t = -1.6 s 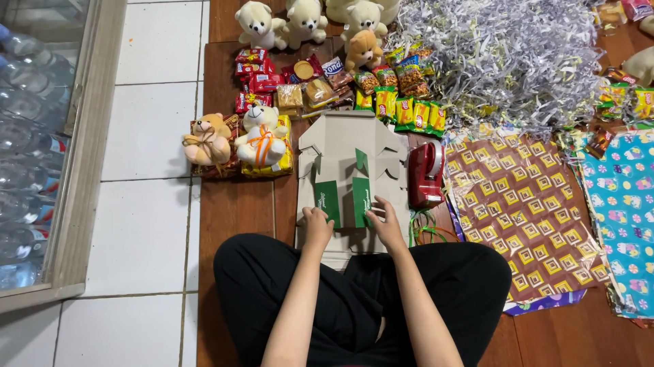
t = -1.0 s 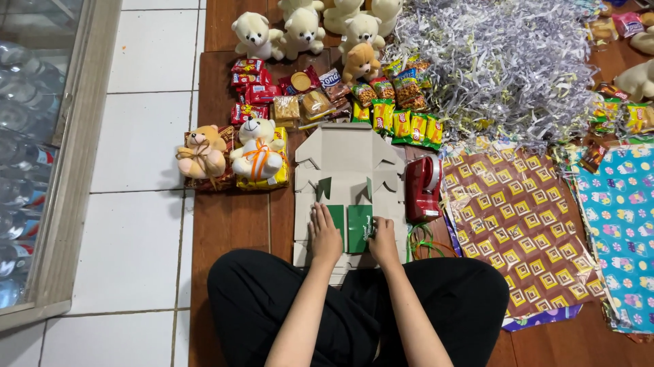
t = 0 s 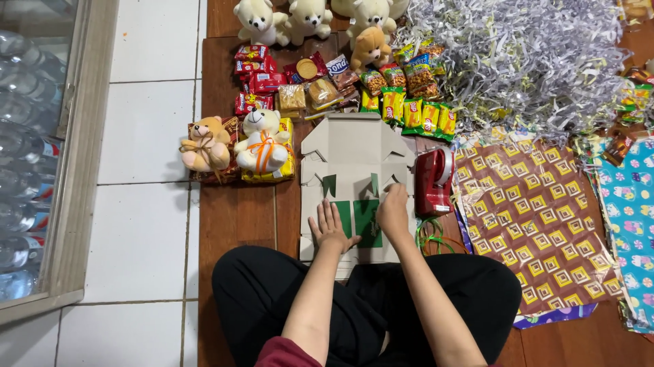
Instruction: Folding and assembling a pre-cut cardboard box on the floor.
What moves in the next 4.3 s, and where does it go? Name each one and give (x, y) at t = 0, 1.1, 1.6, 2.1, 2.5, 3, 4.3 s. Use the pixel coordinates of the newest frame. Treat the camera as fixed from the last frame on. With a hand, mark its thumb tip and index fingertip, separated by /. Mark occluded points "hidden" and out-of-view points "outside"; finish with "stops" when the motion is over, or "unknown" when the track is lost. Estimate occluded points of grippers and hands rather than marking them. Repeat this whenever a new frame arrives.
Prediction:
left hand: (360, 235)/(333, 205) (347, 229)/(329, 206) (349, 228)/(331, 206) (348, 222)/(328, 200) (310, 194)/(302, 189) (357, 211)/(340, 190) (359, 225)/(341, 191)
right hand: (389, 205)/(387, 190) (353, 256)/(355, 213) (351, 262)/(356, 212) (333, 242)/(353, 212) (329, 240)/(352, 211) (334, 244)/(355, 215) (369, 210)/(370, 186)

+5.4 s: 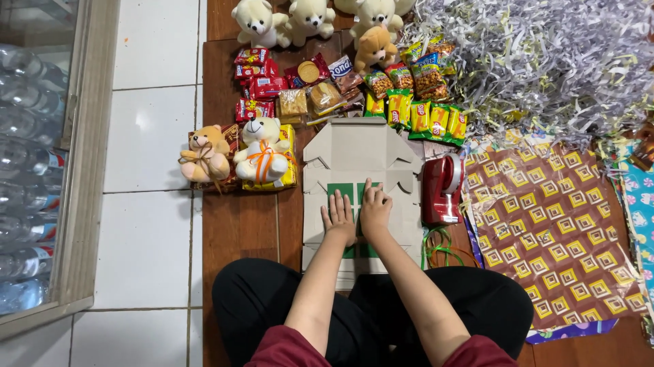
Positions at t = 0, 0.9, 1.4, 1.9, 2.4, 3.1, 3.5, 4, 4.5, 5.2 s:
left hand: (355, 238)/(346, 197) (354, 243)/(348, 195) (367, 249)/(348, 196) (360, 255)/(348, 201) stops
right hand: (371, 203)/(369, 180) (371, 201)/(373, 179) (373, 207)/(372, 181) (351, 211)/(367, 189) (360, 209)/(365, 190) (358, 209)/(362, 190) (359, 209)/(362, 190) (363, 211)/(363, 191) stops

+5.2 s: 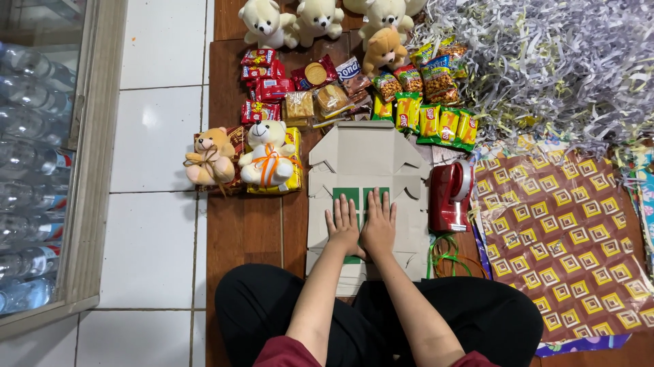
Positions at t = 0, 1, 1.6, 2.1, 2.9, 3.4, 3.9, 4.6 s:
green and gray pre-cut cardboard box: (362, 207) (365, 206) (360, 203) (358, 201) (363, 209) (362, 204) (362, 209) (372, 218)
left hand: (362, 256)/(351, 201) (364, 251)/(354, 201) (370, 258)/(349, 224) (346, 260)/(347, 232) (347, 259)/(350, 232) (337, 252)/(328, 232) (339, 260)/(337, 242) (342, 267)/(344, 243)
right hand: (371, 214)/(370, 192) (354, 208)/(347, 187) (354, 206)/(341, 181) (357, 206)/(339, 184) (399, 244)/(397, 206) (390, 247)/(391, 238) (394, 255)/(394, 237) (403, 249)/(407, 230)

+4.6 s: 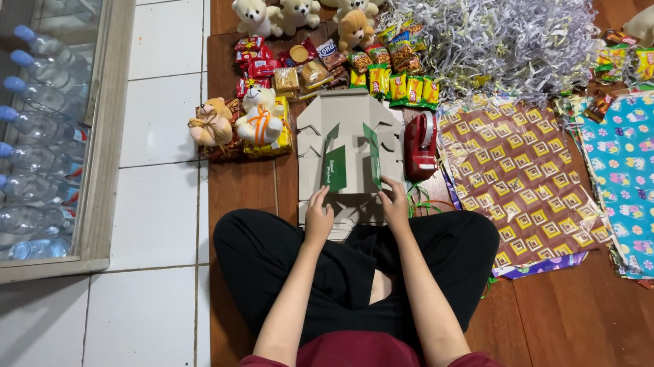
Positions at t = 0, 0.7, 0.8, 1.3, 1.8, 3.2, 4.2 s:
left hand: (328, 206)/(329, 186) (325, 215)/(331, 182) (327, 219)/(332, 190) (326, 215)/(327, 196) (336, 201)/(333, 196) (334, 196)/(325, 193) (339, 197)/(336, 205)
right hand: (381, 192)/(383, 174) (381, 190)/(386, 173) (379, 197)/(382, 180) (370, 202)/(365, 188) (340, 218)/(343, 190) (347, 207)/(344, 204) (347, 204)/(343, 201)

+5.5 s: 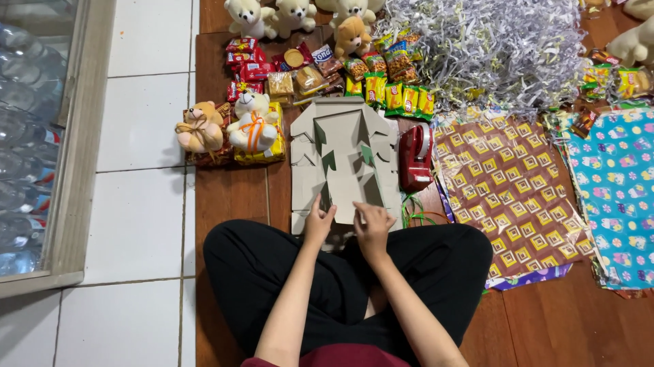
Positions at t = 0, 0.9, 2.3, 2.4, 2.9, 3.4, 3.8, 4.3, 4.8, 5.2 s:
left hand: (333, 208)/(320, 199) (320, 203)/(317, 200) stops
right hand: (359, 212)/(353, 204) (362, 211)/(374, 195) (391, 199)/(392, 205) (391, 200)/(392, 204) (390, 201)/(393, 204) (380, 193)/(383, 196) (379, 195)/(383, 196) (382, 195)/(390, 200) (380, 200)/(387, 192) (383, 195)/(384, 186)

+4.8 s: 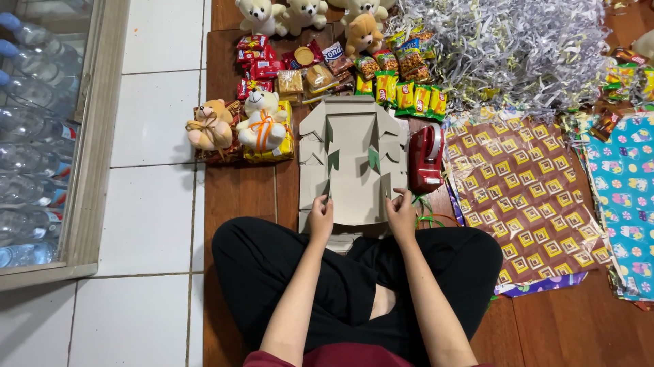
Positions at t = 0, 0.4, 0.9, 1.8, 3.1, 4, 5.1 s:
green and gray pre-cut cardboard box: (355, 173) (355, 173) (359, 175) (360, 181) stops
right hand: (389, 200)/(395, 192) (392, 195)/(393, 186) (345, 160)/(351, 151) (336, 207)/(336, 205) (388, 192)/(395, 187) (405, 190)/(404, 191) (396, 194)/(402, 166)

